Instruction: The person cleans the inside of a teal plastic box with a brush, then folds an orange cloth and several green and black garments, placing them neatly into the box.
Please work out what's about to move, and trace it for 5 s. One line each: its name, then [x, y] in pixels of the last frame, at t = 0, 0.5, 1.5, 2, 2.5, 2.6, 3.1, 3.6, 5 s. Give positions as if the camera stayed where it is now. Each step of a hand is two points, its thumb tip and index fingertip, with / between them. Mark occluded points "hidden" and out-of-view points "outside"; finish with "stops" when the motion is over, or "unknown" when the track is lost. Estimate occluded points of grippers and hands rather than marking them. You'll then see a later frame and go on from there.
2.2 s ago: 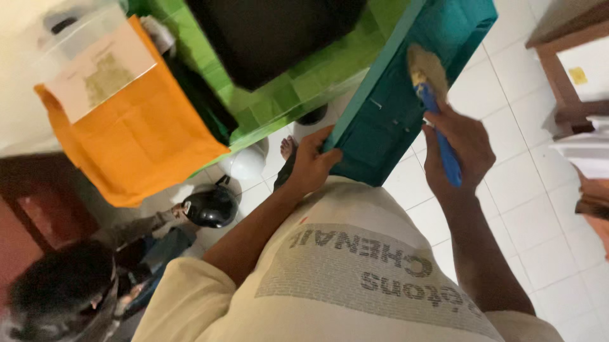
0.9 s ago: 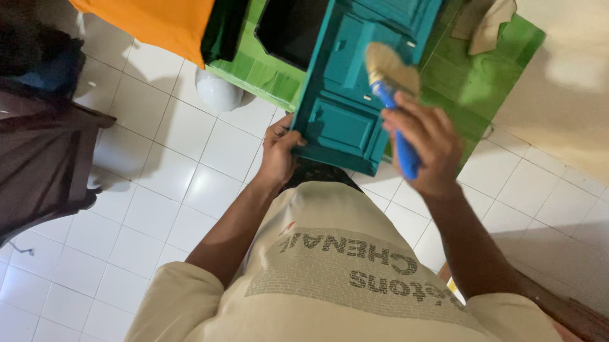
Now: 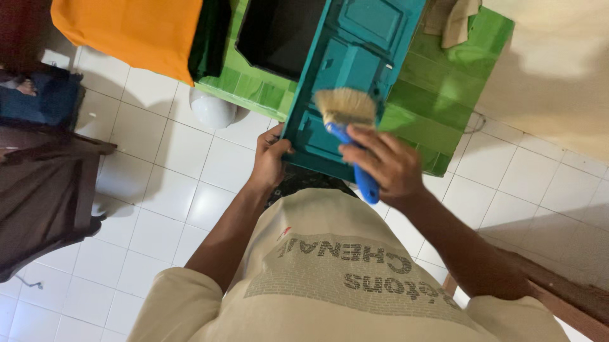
teal plastic drawer front panel: [354, 68] [373, 92] [364, 74] [302, 55] [284, 75] [291, 81] [319, 95] [299, 125] [324, 124]
paintbrush with blue handle: [352, 138] [455, 27] [351, 139] [291, 92] [265, 113] [275, 119] [338, 133] [331, 139] [344, 128]
left hand: [290, 147]/[301, 129] [293, 156]/[306, 145] [295, 142]/[304, 131] [243, 127]/[253, 108] [249, 149]/[249, 122] [259, 152]/[257, 126] [297, 182]/[285, 157] [281, 198]/[261, 175] [297, 193]/[278, 160]
right hand: [344, 155]/[345, 146] [432, 43]/[441, 30] [350, 140]/[352, 129] [286, 98]/[286, 87] [266, 126]/[256, 108] [276, 130]/[267, 113] [333, 143]/[331, 128] [324, 153]/[327, 125] [340, 132]/[334, 107]

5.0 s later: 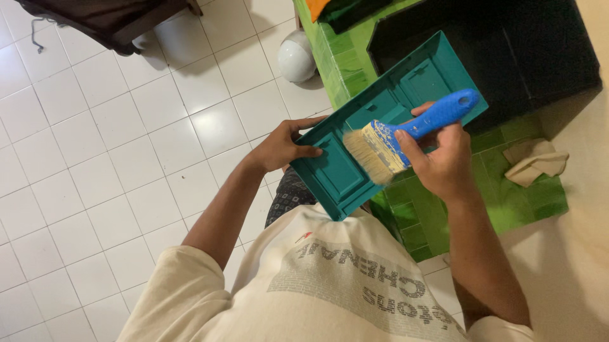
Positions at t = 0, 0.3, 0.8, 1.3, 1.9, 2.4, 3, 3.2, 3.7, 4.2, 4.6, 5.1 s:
teal plastic drawer front panel: [388, 125] [387, 126] [386, 127] [393, 124] [394, 125] [395, 123] [399, 122] [397, 123] [399, 119] [399, 120] [400, 118] [392, 123]
paintbrush with blue handle: [407, 135] [395, 138] [364, 173] [428, 143] [431, 154] [503, 117] [399, 183] [397, 181] [399, 177] [397, 178] [412, 171] [439, 155]
left hand: [318, 154]/[328, 118] [320, 153]/[330, 117] [324, 125]/[335, 116] [328, 127]/[338, 113] [328, 137]/[334, 116] [330, 137]/[339, 110] [335, 139]/[343, 111] [335, 139]/[342, 111] [338, 136]/[345, 109] [338, 136]/[343, 108] [336, 137]/[343, 108] [331, 141]/[338, 110]
right hand: [401, 135]/[416, 114] [386, 140]/[396, 127] [358, 176]/[378, 164] [418, 145]/[439, 133] [430, 162]/[435, 151] [502, 125]/[511, 114] [392, 193]/[397, 179] [387, 192]/[398, 177] [387, 188]/[397, 174] [384, 188]/[393, 176] [400, 185]/[406, 172] [422, 167]/[434, 155]

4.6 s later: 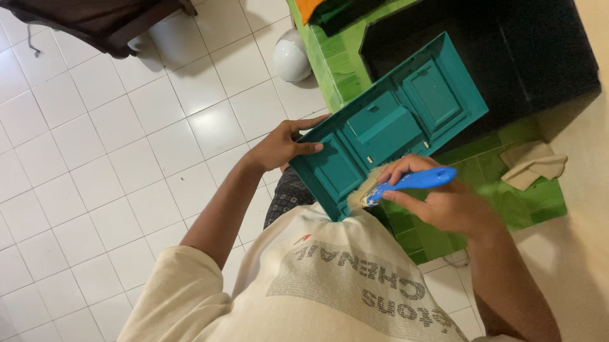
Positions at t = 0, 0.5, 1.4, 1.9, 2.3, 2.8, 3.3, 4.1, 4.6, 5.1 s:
teal plastic drawer front panel: [388, 127] [381, 132] [373, 141] [371, 142] [372, 140] [369, 140] [365, 142] [370, 141] [372, 140] [365, 131]
paintbrush with blue handle: [398, 185] [426, 169] [388, 188] [363, 191] [399, 169] [388, 177] [368, 201] [399, 177] [459, 155] [389, 142]
left hand: [323, 147]/[331, 116] [318, 152]/[326, 119] [312, 155]/[321, 125] [307, 159]/[317, 127] [309, 158]/[317, 126] [308, 158]/[316, 126] [308, 157]/[316, 126] [307, 149]/[315, 126] [308, 157]/[316, 124] [303, 148]/[313, 115]
right hand: [386, 199]/[392, 186] [409, 180]/[421, 169] [376, 195]/[382, 183] [361, 195]/[361, 184] [393, 169]/[397, 159] [379, 178]/[383, 168] [362, 201]/[363, 191] [391, 176]/[393, 166] [450, 148]/[459, 137] [382, 149]/[385, 141]

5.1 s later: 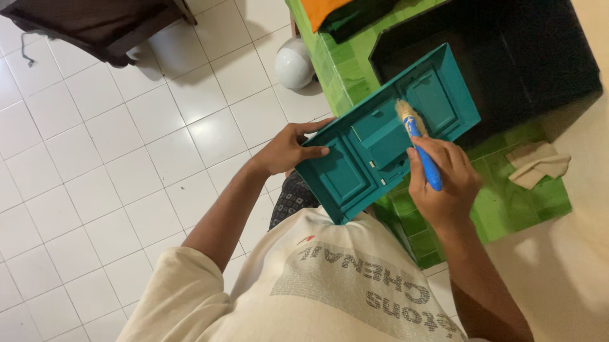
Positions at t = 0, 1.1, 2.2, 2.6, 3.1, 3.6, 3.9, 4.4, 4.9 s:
teal plastic drawer front panel: [388, 133] [348, 68] [355, 59] [368, 81] [410, 106] [418, 119] [417, 112] [382, 81] [368, 56]
paintbrush with blue handle: [419, 143] [332, 75] [398, 37] [345, 116] [507, 78] [493, 106] [522, 66] [437, 69] [413, 32]
left hand: [327, 151]/[335, 119] [287, 73]/[301, 48] [293, 65]/[309, 38] [308, 94]/[319, 64] [346, 132]/[351, 96] [356, 145]/[358, 109] [349, 140]/[356, 103] [307, 112]/[314, 77] [290, 82]/[302, 46]
right hand: [412, 149]/[415, 141] [320, 82]/[327, 68] [387, 53]/[393, 32] [334, 131]/[332, 112] [498, 86]/[502, 80] [483, 109]/[486, 105] [510, 71]/[516, 65] [426, 75]/[434, 61] [398, 43]/[409, 26]

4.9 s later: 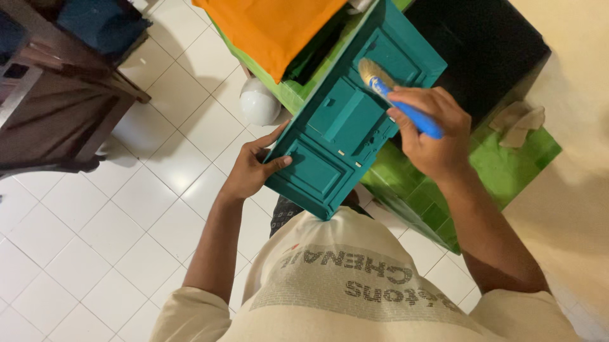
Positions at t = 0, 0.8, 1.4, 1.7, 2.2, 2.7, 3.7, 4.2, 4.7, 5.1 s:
teal plastic drawer front panel: [354, 112] [350, 116] [340, 112] [341, 116] [383, 135] [362, 135] [320, 77] [340, 140] [369, 169] [382, 151]
paintbrush with blue handle: [398, 98] [460, 64] [458, 105] [560, 132] [457, 186] [461, 177] stops
left hand: [292, 160]/[289, 122] [282, 151]/[286, 114] [281, 154]/[279, 121] [293, 165]/[285, 134] [344, 179]/[330, 154] [336, 185]/[318, 162] [307, 168]/[291, 126] [325, 140]/[327, 111] [333, 142]/[328, 133] [343, 123]/[338, 115]
right hand: [387, 108]/[393, 95] [452, 69]/[459, 59] [456, 104]/[462, 96] [589, 131]/[580, 127] [460, 171]/[457, 179] [555, 169]/[531, 182] [287, 144]/[305, 133] [361, 192]/[365, 184] [399, 206]/[404, 196] [414, 197]/[426, 186]

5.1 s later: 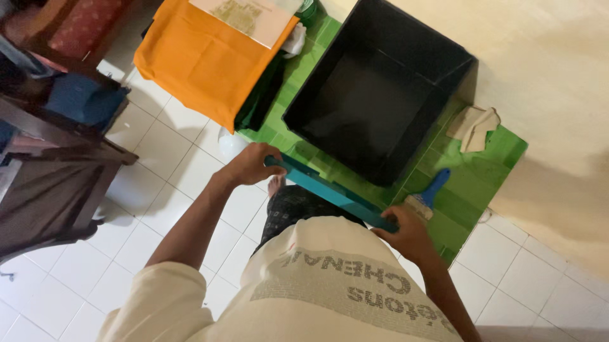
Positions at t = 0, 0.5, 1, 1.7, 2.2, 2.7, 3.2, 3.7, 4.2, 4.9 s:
teal plastic drawer front panel: [331, 193] [330, 177] [332, 174] [336, 166] [325, 168] [300, 167] [259, 126] [253, 137] [296, 161] [323, 171]
left hand: [285, 174]/[281, 166] [281, 151]/[279, 142] [282, 147]/[281, 140] [287, 134]/[287, 131] [272, 133]/[266, 132] [326, 181]/[318, 163] [212, 125]/[215, 132] [172, 129]/[211, 107] [200, 112]/[235, 113] [271, 124]/[270, 129]
right hand: [374, 232]/[385, 218] [372, 212]/[381, 203] [375, 210]/[383, 203] [386, 201]/[390, 197] [386, 200]/[388, 199] [372, 171]/[372, 172] [339, 161]/[334, 150] [343, 176]/[340, 174] [371, 202]/[373, 201] [378, 215]/[381, 209]

